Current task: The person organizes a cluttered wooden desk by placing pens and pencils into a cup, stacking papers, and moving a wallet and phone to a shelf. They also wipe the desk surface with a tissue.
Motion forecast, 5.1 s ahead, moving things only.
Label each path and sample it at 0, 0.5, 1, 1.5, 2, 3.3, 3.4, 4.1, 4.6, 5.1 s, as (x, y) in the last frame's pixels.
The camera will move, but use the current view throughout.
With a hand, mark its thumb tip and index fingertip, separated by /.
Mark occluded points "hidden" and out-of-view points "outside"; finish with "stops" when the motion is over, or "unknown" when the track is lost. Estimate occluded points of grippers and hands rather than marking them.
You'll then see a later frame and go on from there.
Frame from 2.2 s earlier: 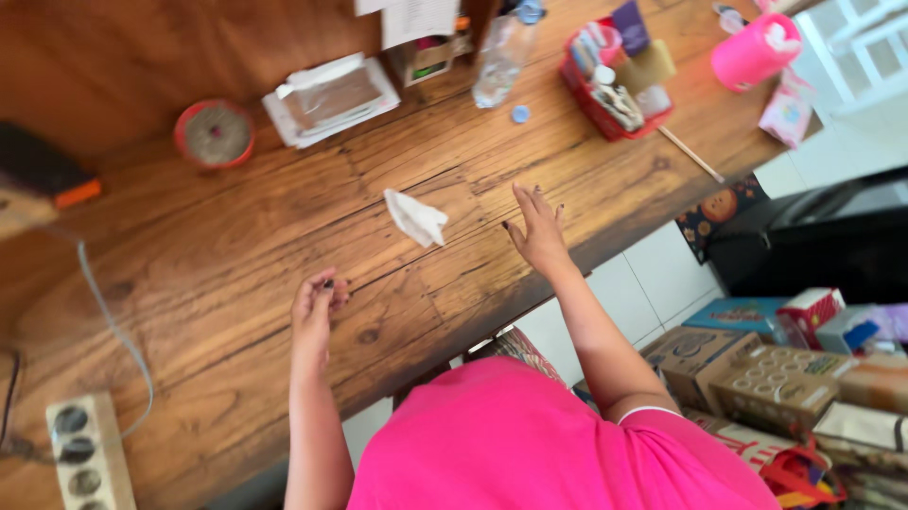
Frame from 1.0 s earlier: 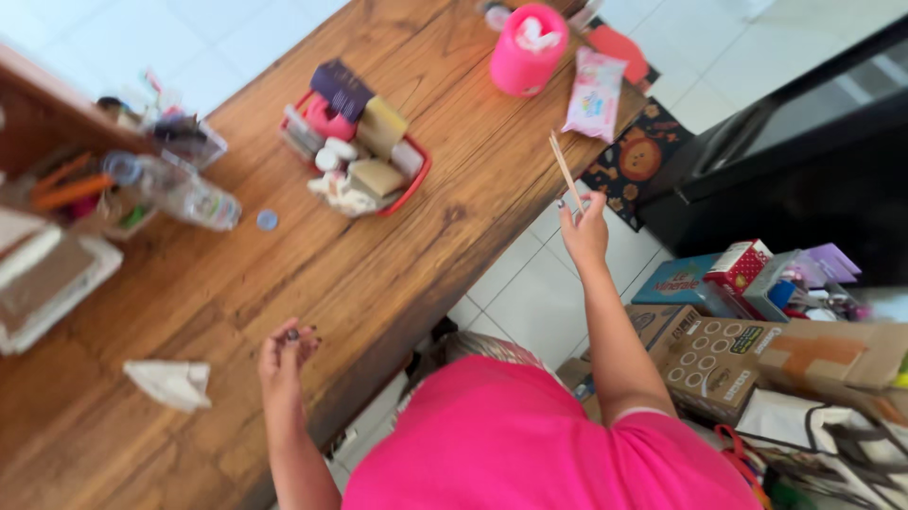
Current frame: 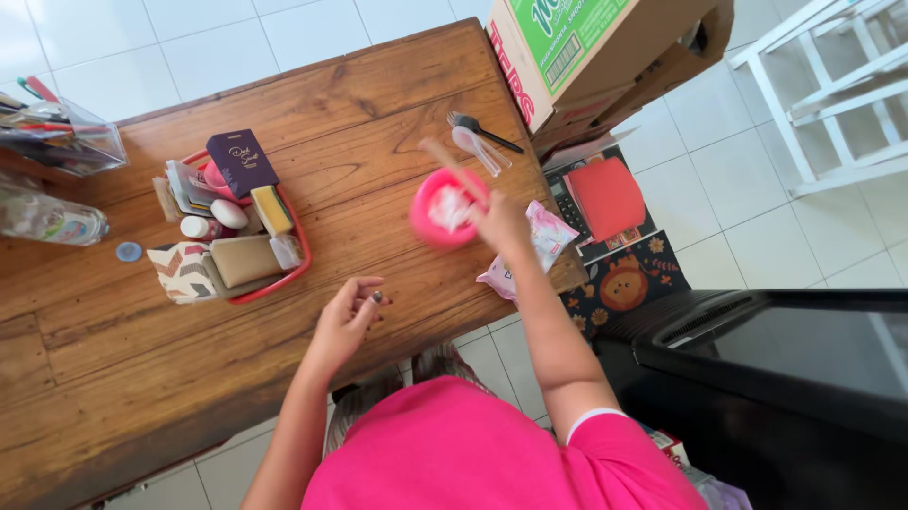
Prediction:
wooden chopsticks: (457, 173) (468, 125) (450, 113) (404, 65) (4, 244) outside stops
bunch of plastic spoons and forks: (478, 140) (478, 140) (456, 131) (410, 109) (24, 277) outside stops
pink round tissue holder: (450, 208) (402, 253) (402, 253) (402, 253) (402, 253) (402, 253) (402, 253) (421, 242) (94, 327) outside
clear plastic water bottle: (45, 217) (45, 217) (45, 217) (45, 217) (45, 217) (45, 217) (45, 217) (45, 217) (45, 217) (65, 133)
left hand: (372, 296)/(377, 280) (344, 308)/(343, 294) (332, 326)/(331, 310) (243, 378)/(240, 360) outside outside outside (72, 370)/(76, 346) (20, 412)/outside outside
right hand: (468, 207)/(482, 203) (466, 168)/(487, 141) (475, 148)/(482, 137) (411, 134)/(411, 134) (19, 291)/(39, 293) (0, 328)/outside (49, 340)/(13, 319) (431, 250)/(431, 272) (58, 318)/(93, 306) (12, 159)/(21, 115)

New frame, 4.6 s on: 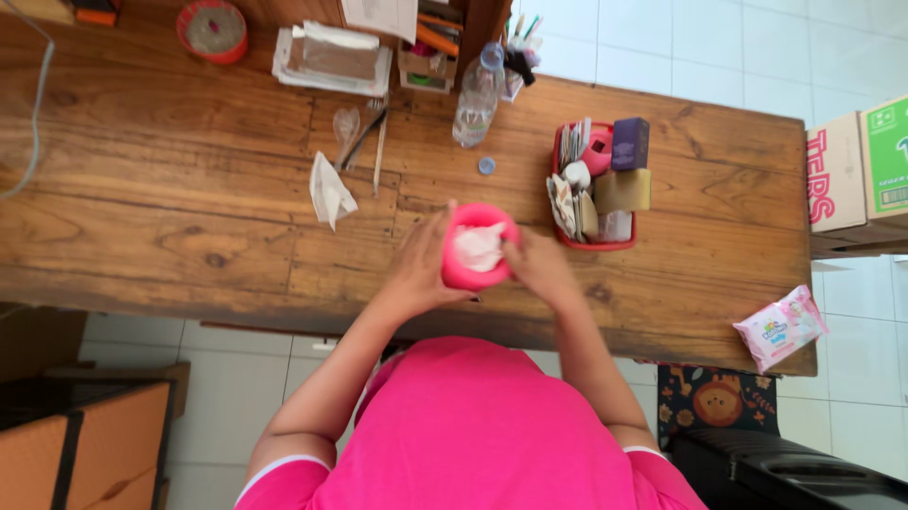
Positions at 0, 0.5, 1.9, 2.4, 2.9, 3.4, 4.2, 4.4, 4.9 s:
pink round tissue holder: (478, 248) (407, 112) (391, 104) stops
clear plastic water bottle: (478, 99) (479, 77) (437, 179) stops
red basket of small items: (597, 184) (597, 184) (597, 184) (577, 180) (564, 283) (282, 282) (127, 253) stops
crumpled white tissue: (331, 191) (331, 191) (331, 191) (331, 191) (331, 191) (331, 191) (247, 193) (259, 200) (451, 277)
left hand: (473, 296)/(446, 201) (427, 142)/(357, 73) (396, 231)/(353, 188) (405, 290)/(358, 256) (326, 362)/(261, 346) (97, 445)/outside (76, 481)/(18, 467) (137, 448)/(123, 421) (366, 345)/(375, 317)
right hand: (509, 240)/(511, 238) (465, 94)/(494, 69) (617, 239)/(641, 234) (580, 235)/(572, 232) (602, 333)/(598, 329) (359, 312)/(355, 305) (249, 229)/(257, 213) (280, 226)/(281, 208) (478, 292)/(493, 268)

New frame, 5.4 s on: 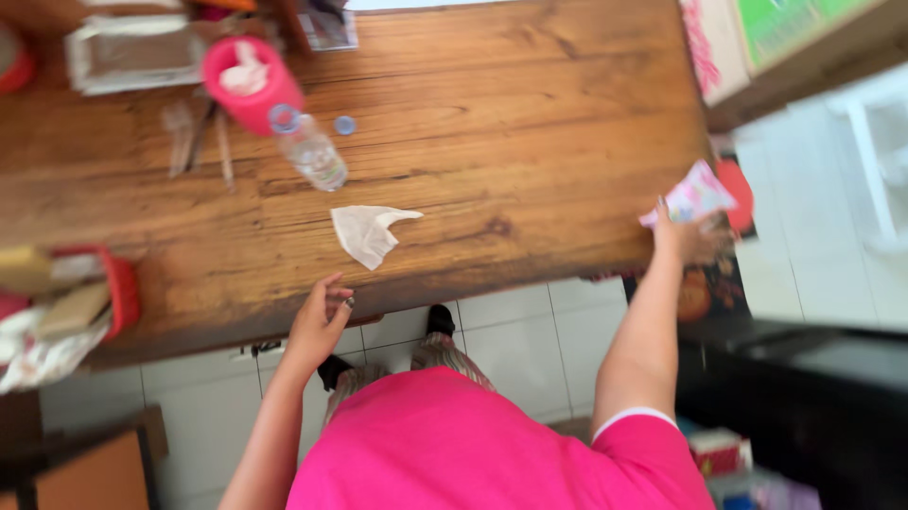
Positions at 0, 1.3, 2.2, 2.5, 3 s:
crumpled white tissue: (369, 232) (339, 288) (175, 356) (227, 308) (349, 326)
pink wet wipes pack: (691, 197) (480, 194) stops
left hand: (345, 305)/(338, 274) (317, 350)/(294, 330) (157, 372)/(123, 330) (277, 301)/(298, 280) (383, 329)/(387, 300)
right hand: (657, 200)/(729, 205) (343, 279)/(341, 274) (225, 329)/(216, 313) (254, 309)/(261, 294) (394, 298)/(380, 246)

